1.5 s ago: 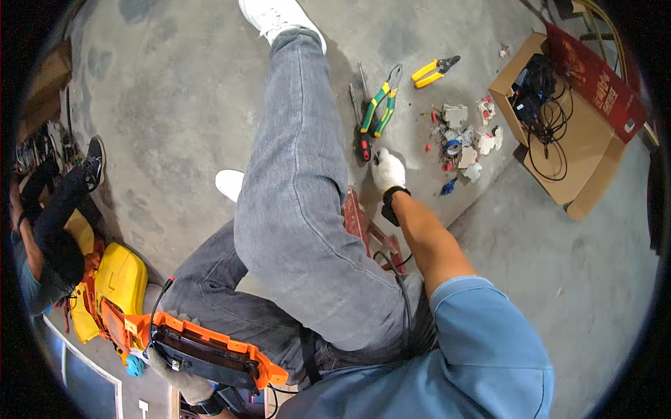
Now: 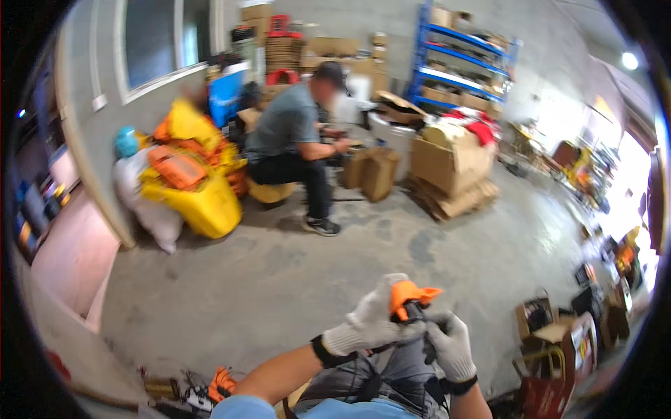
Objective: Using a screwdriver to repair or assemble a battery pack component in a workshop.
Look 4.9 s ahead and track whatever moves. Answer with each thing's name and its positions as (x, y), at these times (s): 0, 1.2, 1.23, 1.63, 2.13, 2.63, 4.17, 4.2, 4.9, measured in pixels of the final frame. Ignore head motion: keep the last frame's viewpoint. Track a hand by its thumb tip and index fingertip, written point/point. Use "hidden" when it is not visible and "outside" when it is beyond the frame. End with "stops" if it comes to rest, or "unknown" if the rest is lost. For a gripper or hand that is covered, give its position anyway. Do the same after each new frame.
orange and black plastic battery pack component with cable: (409, 304) (398, 331) (397, 331) (387, 324) (384, 332) (386, 340) (361, 342) (361, 340) (367, 338)
left hand: (419, 327)/(407, 280) (420, 361)/(396, 296) (420, 361)/(395, 296) (410, 352)/(385, 295) (401, 358)/(383, 302) (406, 370)/(391, 310) (368, 371)/(362, 317) (370, 369)/(363, 315) (382, 370)/(371, 303)
right hand: (426, 325)/(426, 324) (431, 343)/(431, 329) (430, 344)/(430, 328) (416, 337)/(416, 325) (413, 341)/(419, 324) (412, 347)/(409, 328) (385, 349)/(379, 335) (386, 349)/(380, 334) (398, 339)/(397, 324)

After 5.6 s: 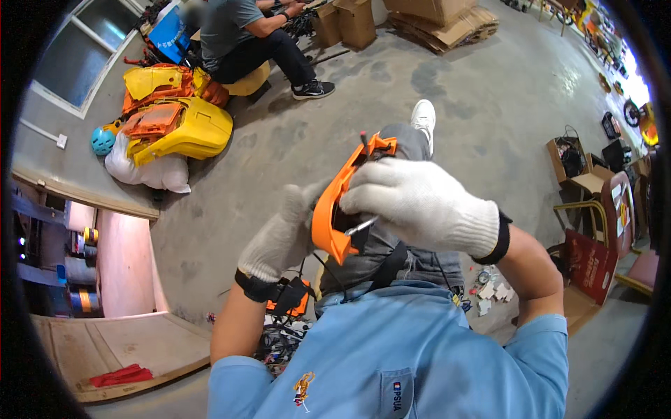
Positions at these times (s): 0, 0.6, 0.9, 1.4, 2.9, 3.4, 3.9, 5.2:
orange and black plastic battery pack component with cable: (346, 199) (354, 182) (361, 169) (366, 165) (376, 159) (391, 152) (394, 154) (397, 150)
green-handled screwdriver: hidden hidden hidden hidden hidden hidden (515, 295) (438, 198)
left hand: (292, 191)/(345, 175) (350, 210)/(354, 177) (358, 199)/(359, 165) (368, 187)/(365, 160) (372, 191)/(375, 179) (379, 175)/(385, 159) (386, 166)/(393, 143) (376, 166)/(387, 164)
right hand: (380, 217)/(353, 207) (370, 227)/(369, 205) (377, 225)/(376, 205) (388, 214)/(383, 194) (382, 212)/(377, 195) (408, 197)/(406, 168) (508, 264)/(509, 267) (445, 218)/(445, 192)

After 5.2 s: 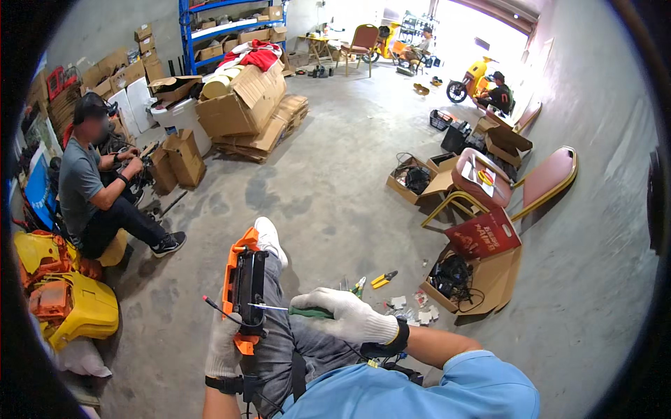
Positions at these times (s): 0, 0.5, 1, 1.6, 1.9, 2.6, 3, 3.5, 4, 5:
green-handled screwdriver: (294, 310) (295, 324) (292, 339) (294, 337) (318, 309) (297, 319) (295, 320) (294, 319) stops
left hand: (235, 310)/(245, 301) (234, 311)/(238, 295) (236, 313)/(247, 304) (244, 317)/(237, 292) (246, 314)/(239, 284) (244, 313)/(234, 284) (245, 314)/(237, 287) (241, 314)/(238, 293) (241, 314)/(240, 297) (241, 322)/(232, 298)
right hand: (308, 321)/(296, 302) (313, 332)/(297, 314) (309, 345)/(292, 330) (310, 344)/(292, 326) (323, 321)/(310, 305) (315, 327)/(299, 312) (312, 328)/(298, 312) (312, 328)/(298, 311) (312, 327)/(298, 311) (320, 321)/(293, 308)

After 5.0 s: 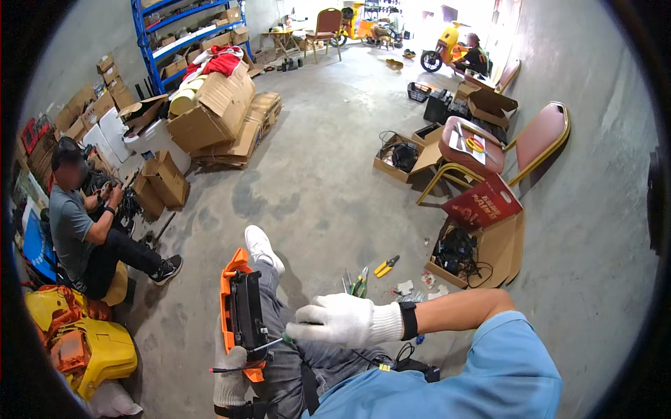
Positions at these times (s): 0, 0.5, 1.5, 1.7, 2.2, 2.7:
green-handled screwdriver: (287, 338) (292, 347) (305, 339) (305, 340) (298, 341) (299, 340)
left hand: (243, 346)/(232, 321) (253, 351)/(227, 310) (260, 343)/(233, 313) (262, 340)/(234, 311) (272, 351)/(231, 308) (272, 351)/(224, 307)
right hand: (320, 335)/(288, 328) (324, 351)/(291, 346) (312, 342)/(308, 339) (316, 343)/(310, 334) (327, 343)/(292, 339) (321, 345)/(295, 330)

